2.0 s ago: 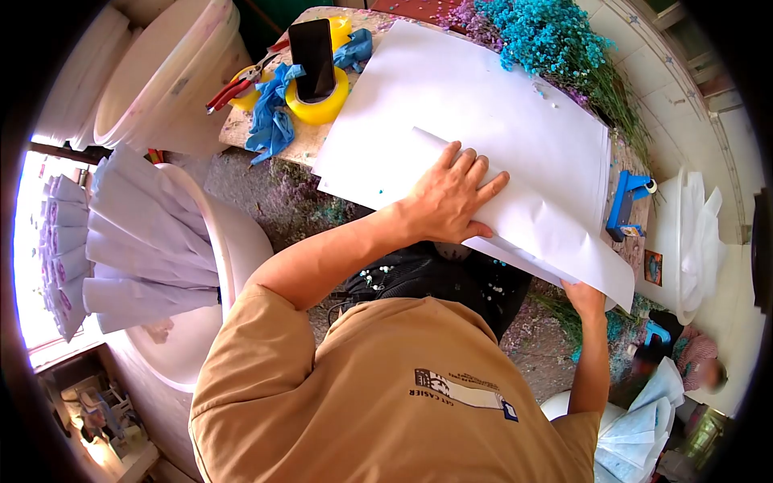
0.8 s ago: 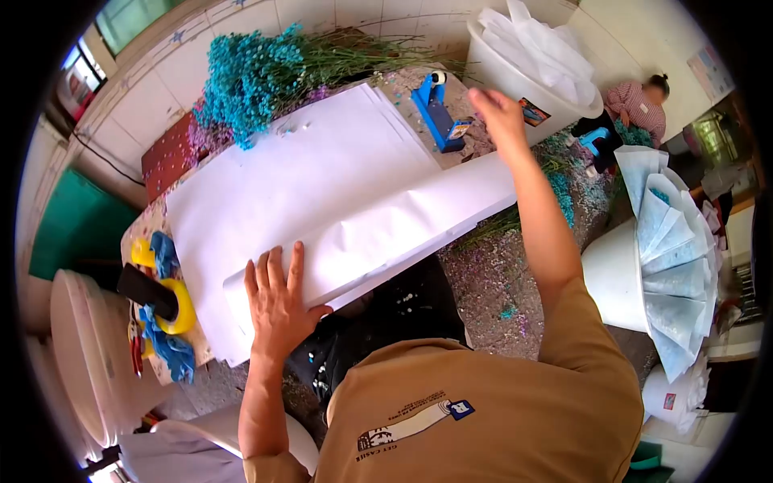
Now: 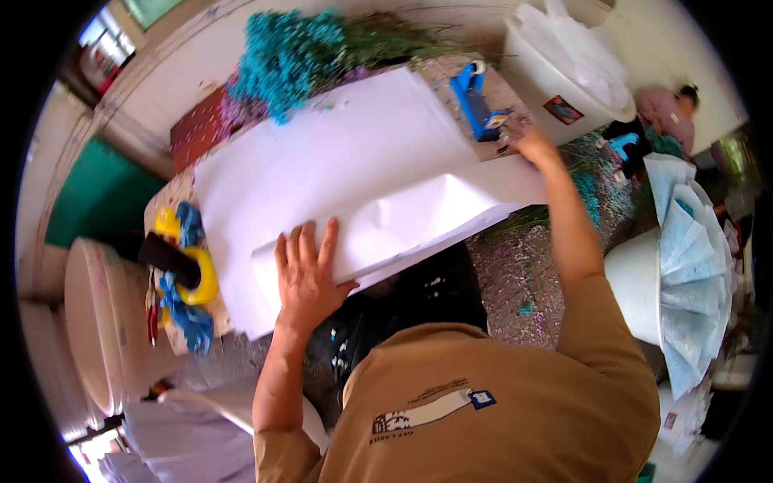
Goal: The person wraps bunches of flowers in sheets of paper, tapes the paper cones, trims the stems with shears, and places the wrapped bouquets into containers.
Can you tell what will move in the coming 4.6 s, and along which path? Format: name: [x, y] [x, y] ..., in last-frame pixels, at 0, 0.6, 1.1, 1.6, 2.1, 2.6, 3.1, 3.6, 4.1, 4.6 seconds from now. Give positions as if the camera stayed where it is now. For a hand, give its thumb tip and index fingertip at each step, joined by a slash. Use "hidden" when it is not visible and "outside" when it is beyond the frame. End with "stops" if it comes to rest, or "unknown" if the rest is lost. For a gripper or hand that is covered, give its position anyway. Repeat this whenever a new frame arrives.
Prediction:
blue flower bouquet wrapped in white paper: [417, 215] [400, 221] [422, 212] [420, 208] [414, 218] [378, 238] [385, 224] [406, 216] [389, 175] [383, 202]
left hand: [352, 283]/[335, 219] [355, 276]/[327, 218] [329, 241]/[323, 214] [332, 239]/[324, 211] [274, 270]/[248, 253] [257, 284]/[267, 283] [261, 283]/[269, 281] [370, 248]/[363, 199] [306, 223]/[313, 175] [372, 196]/[384, 164]
right hand: [511, 130]/[520, 136] [354, 263]/[378, 262] [513, 92]/[515, 98] [511, 105]/[513, 110] [520, 131]/[532, 131] [269, 289]/[289, 291] [261, 263]/[275, 237] [441, 222]/[405, 180] [428, 182]/[404, 151] [464, 182]/[451, 166]

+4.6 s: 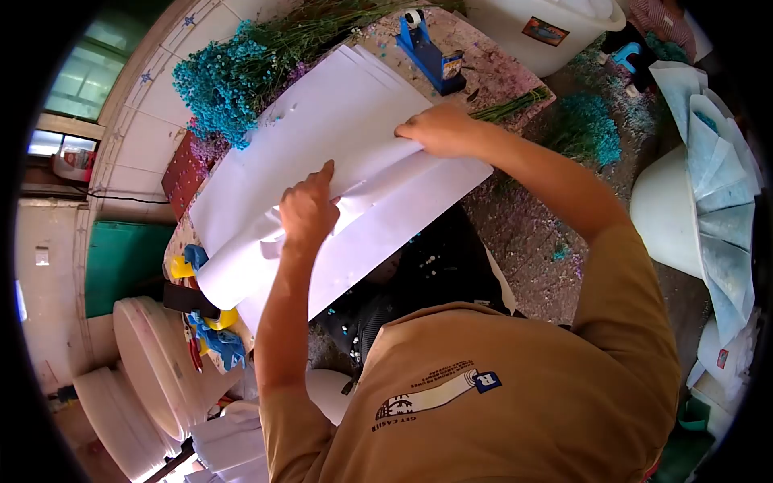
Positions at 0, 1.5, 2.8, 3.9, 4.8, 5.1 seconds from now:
blue flower bouquet wrapped in white paper: [344, 199] [308, 187] [368, 157] [376, 160] [344, 178] [337, 154]
left hand: [331, 197]/[332, 162] [371, 139]/[395, 120] [438, 116]/[448, 103] [465, 126]/[468, 101] [458, 136]/[485, 121] [368, 197]/[377, 179]
right hand: [427, 150]/[409, 137] [425, 120]/[397, 105] [465, 61]/[467, 63] [498, 143]/[495, 148] [504, 124]/[484, 127] [495, 119]/[488, 144]

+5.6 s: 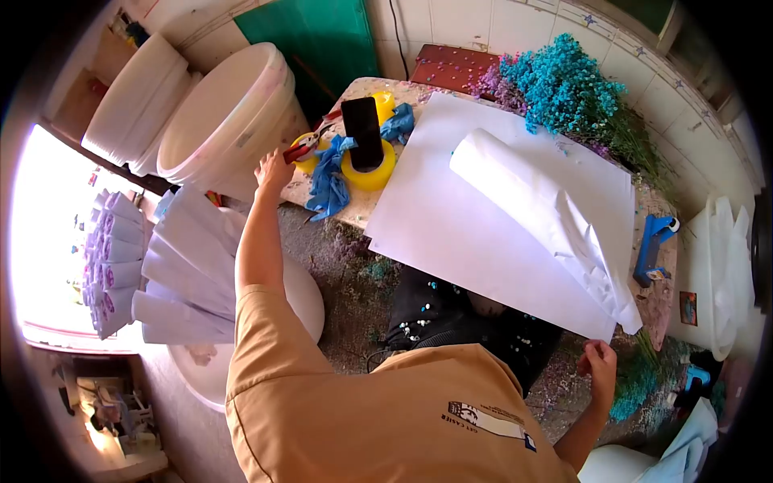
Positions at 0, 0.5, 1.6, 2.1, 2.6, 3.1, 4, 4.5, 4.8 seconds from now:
blue flower bouquet wrapped in white paper: [556, 217] [556, 217] [543, 242] [542, 245] [545, 239] [543, 240] [551, 236] [558, 261] [552, 215]
red-handled pruning shears: [304, 144] [318, 184] [618, 419] [628, 417] [621, 420] [619, 412] [634, 401] [640, 407] [611, 319]
left hand: [293, 164]/[281, 149] [313, 203]/[315, 178] [610, 329]/[631, 324] [607, 332]/[629, 330] [610, 326]/[632, 322] [612, 328]/[632, 323] [614, 325]/[633, 318] [618, 341]/[637, 334] [585, 322]/[588, 306]
right hand: [593, 343]/[589, 347] [543, 338]/[547, 328] [613, 423]/[614, 420] [626, 422]/[626, 419] [621, 414]/[620, 416] [625, 411]/[623, 406] [631, 400]/[639, 393] [644, 402]/[641, 400] [609, 331]/[609, 302]

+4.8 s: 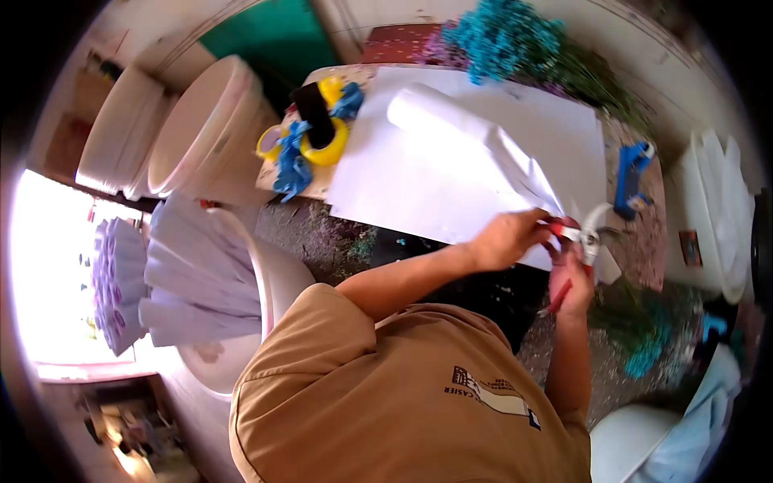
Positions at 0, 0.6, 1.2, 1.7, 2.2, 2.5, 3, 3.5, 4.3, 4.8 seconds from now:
blue flower bouquet wrapped in white paper: [505, 155] [505, 155] [500, 155] [508, 208] [554, 325] [559, 292] [410, 90] [100, 220] hidden hidden
red-handled pruning shears: [577, 242] [261, 147] stops
left hand: [544, 245]/[546, 230] [249, 165]/[251, 172] [293, 155]/[295, 147] [470, 184]/[480, 172] [522, 367]/[553, 329] [523, 350]/[552, 310] [317, 114]/[336, 57] unknown
right hand: [575, 253]/[571, 223] [494, 240]/[489, 234] [523, 169]/[532, 140] [523, 265]/[549, 202] [520, 357]/[576, 321] [534, 344]/[581, 295] [521, 118]/[523, 34] [513, 192]/[510, 159] [538, 232]/[539, 221] [534, 305]/[535, 299]

